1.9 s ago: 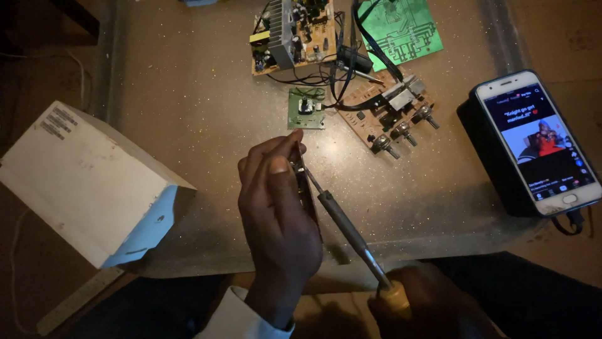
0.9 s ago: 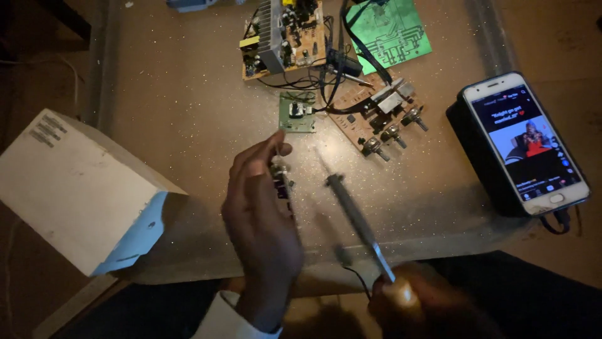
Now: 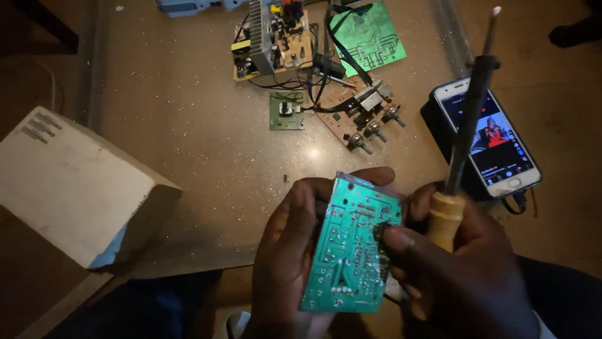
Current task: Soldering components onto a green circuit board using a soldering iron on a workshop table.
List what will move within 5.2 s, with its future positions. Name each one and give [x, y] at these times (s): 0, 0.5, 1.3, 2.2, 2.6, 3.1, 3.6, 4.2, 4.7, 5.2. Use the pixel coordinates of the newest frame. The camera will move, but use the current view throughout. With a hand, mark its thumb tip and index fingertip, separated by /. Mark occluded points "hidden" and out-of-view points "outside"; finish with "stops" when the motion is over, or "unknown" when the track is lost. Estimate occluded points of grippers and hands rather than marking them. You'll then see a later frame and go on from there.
green circuit board: [351, 245] [361, 243] [376, 220] [381, 216] [380, 217] [374, 224] [380, 223] [386, 211] [381, 210] [392, 202]
soldering iron with wooden handle: [459, 160] [462, 152] [445, 150] [391, 171] [403, 165] [418, 156] [411, 162] [480, 145] [495, 148] [526, 149]
left hand: [301, 185]/[365, 198] [312, 190]/[366, 197] [353, 217]/[364, 174] [351, 202]/[347, 182] [355, 207]/[352, 192] [342, 217]/[341, 200] [350, 217]/[353, 199] [339, 209]/[349, 183] [337, 201]/[349, 185] [350, 212]/[349, 167]
right hand: [387, 236]/[414, 220] [393, 230]/[413, 215] [394, 198]/[401, 191] [375, 198]/[353, 206] [380, 190]/[368, 208] [378, 195]/[379, 189] [381, 192]/[375, 202] [401, 191]/[424, 175] [397, 199]/[435, 173] [408, 186]/[450, 176]

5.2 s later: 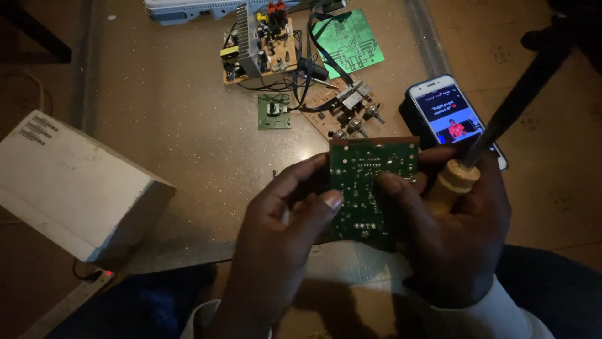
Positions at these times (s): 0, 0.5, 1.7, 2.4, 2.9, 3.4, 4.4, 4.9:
green circuit board: [373, 190] [343, 200] [246, 176] [237, 185] [237, 199] [245, 190] [261, 174] [256, 172]
soldering iron with wooden handle: [487, 137] [422, 140] [319, 217] [334, 198] [333, 200] [334, 206] [341, 196] [325, 204]
left hand: [335, 200]/[335, 160] [289, 174]/[344, 141] [170, 151]/[242, 92] [128, 129]/[273, 118] [113, 122]/[287, 142] [125, 128]/[286, 125] [243, 161]/[251, 105] [232, 161]/[255, 102]
right hand: [388, 175]/[425, 165] [371, 188]/[380, 177] [337, 267]/[325, 272] [350, 255]/[353, 225] [352, 256]/[350, 231] [356, 255]/[344, 272] [355, 247]/[349, 256] [345, 254]/[333, 259]

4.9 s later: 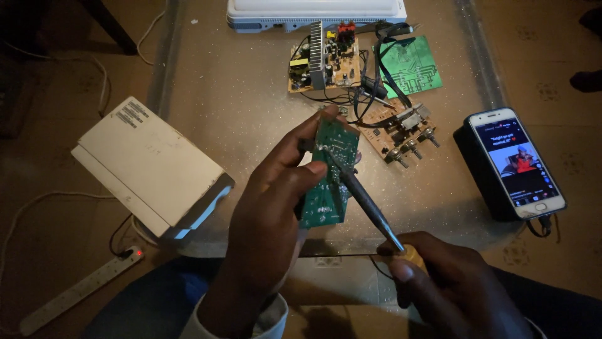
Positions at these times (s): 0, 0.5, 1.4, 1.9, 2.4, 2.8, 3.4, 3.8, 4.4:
green circuit board: [330, 174] [331, 171] [332, 169] [330, 171] [333, 169] [330, 168] [277, 142] [292, 145] [291, 151]
soldering iron with wooden handle: [375, 215] [372, 216] [353, 228] [351, 228] [351, 233] [355, 219] [342, 181] [335, 202] [335, 204]
left hand: [315, 161]/[335, 111] [318, 161]/[331, 103] [320, 155]/[332, 110] [318, 156]/[330, 113] [322, 152]/[334, 109] [319, 150]/[331, 109] [247, 113]/[265, 116] [270, 122]/[287, 113] [270, 129]/[285, 116]
right hand: [394, 265]/[377, 269] [392, 269]/[364, 256] [348, 278]/[365, 268] [348, 276]/[357, 274] [350, 288]/[349, 288] [355, 275]/[365, 275] [353, 238]/[366, 224] [341, 257]/[343, 275] [339, 258]/[342, 273]

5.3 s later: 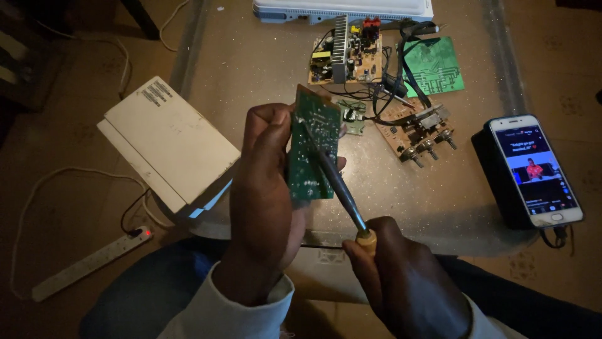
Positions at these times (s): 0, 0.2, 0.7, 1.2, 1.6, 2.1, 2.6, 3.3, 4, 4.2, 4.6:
green circuit board: [313, 146] [314, 148] [304, 158] [301, 164] [293, 169] [292, 161] [291, 161] [293, 167] [295, 169] stops
soldering iron with wooden handle: [343, 195] [342, 197] [341, 205] [353, 210] [363, 209] [357, 216] [353, 217] [358, 212] stops
left hand: [280, 120]/[299, 117] [276, 117]/[300, 85] [253, 111]/[313, 102] [234, 97]/[323, 106] [251, 95]/[328, 115] [267, 116]/[329, 119] [269, 114]/[327, 121] [251, 96]/[324, 115] [201, 82]/[321, 112] [196, 82]/[321, 112] [205, 77]/[321, 121]
right hand: [347, 253]/[363, 238] [346, 255]/[358, 248] [351, 253]/[355, 281] [352, 269]/[351, 306] [382, 262]/[371, 301] [381, 265]/[387, 313] [367, 256]/[385, 313] [371, 252]/[375, 292] [386, 256]/[387, 310] [381, 256]/[380, 305] [376, 275]/[378, 279]

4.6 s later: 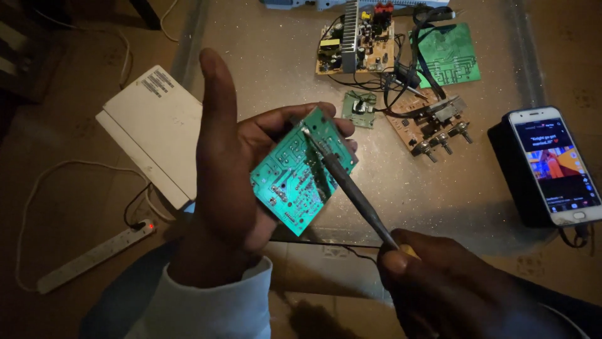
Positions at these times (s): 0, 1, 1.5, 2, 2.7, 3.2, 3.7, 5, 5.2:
green circuit board: [304, 170] [312, 162] [305, 152] [297, 141] [295, 142] [296, 147] [300, 139] [302, 144] [303, 144]
soldering iron with wooden handle: [367, 210] [374, 201] [369, 198] [380, 190] [376, 189] [377, 193] [369, 194] [387, 187] [389, 186]
left hand: [209, 65]/[332, 114] [194, 79]/[334, 97] [230, 83]/[334, 93] [257, 81]/[306, 132] [258, 81]/[314, 137] [269, 83]/[316, 151] [301, 91]/[271, 159] [303, 157]/[325, 111] [302, 155]/[327, 110]
right hand: [388, 277]/[389, 281] [392, 252]/[387, 290] [382, 242]/[388, 280] [412, 230]/[409, 259] [412, 239]/[406, 215] [405, 258]/[405, 216] [396, 254]/[394, 215] [420, 248]/[415, 203] [418, 251]/[417, 202]

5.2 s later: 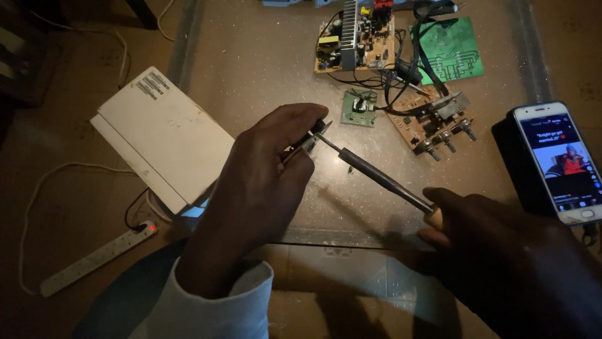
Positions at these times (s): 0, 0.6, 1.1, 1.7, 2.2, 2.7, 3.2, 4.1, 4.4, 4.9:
soldering iron with wooden handle: [391, 186] [396, 181] [395, 180] [394, 176] [391, 177] [391, 176] [391, 178] [383, 178] [394, 173] [388, 180]
left hand: [301, 157]/[326, 109] [312, 149]/[321, 101] [305, 143]/[317, 108] [304, 143]/[320, 102] [302, 137]/[317, 91] [309, 134]/[323, 90] [308, 139]/[326, 93] [265, 84]/[320, 75] [261, 87]/[321, 80] [267, 85]/[322, 76]
right hand: [422, 251]/[421, 201] [414, 251]/[424, 195] [429, 238]/[422, 193] [426, 237]/[421, 186] [422, 239]/[419, 192] [417, 235]/[422, 194] [426, 235]/[413, 202] [409, 249]/[411, 204] [423, 243]/[419, 199] [423, 249]/[406, 243]

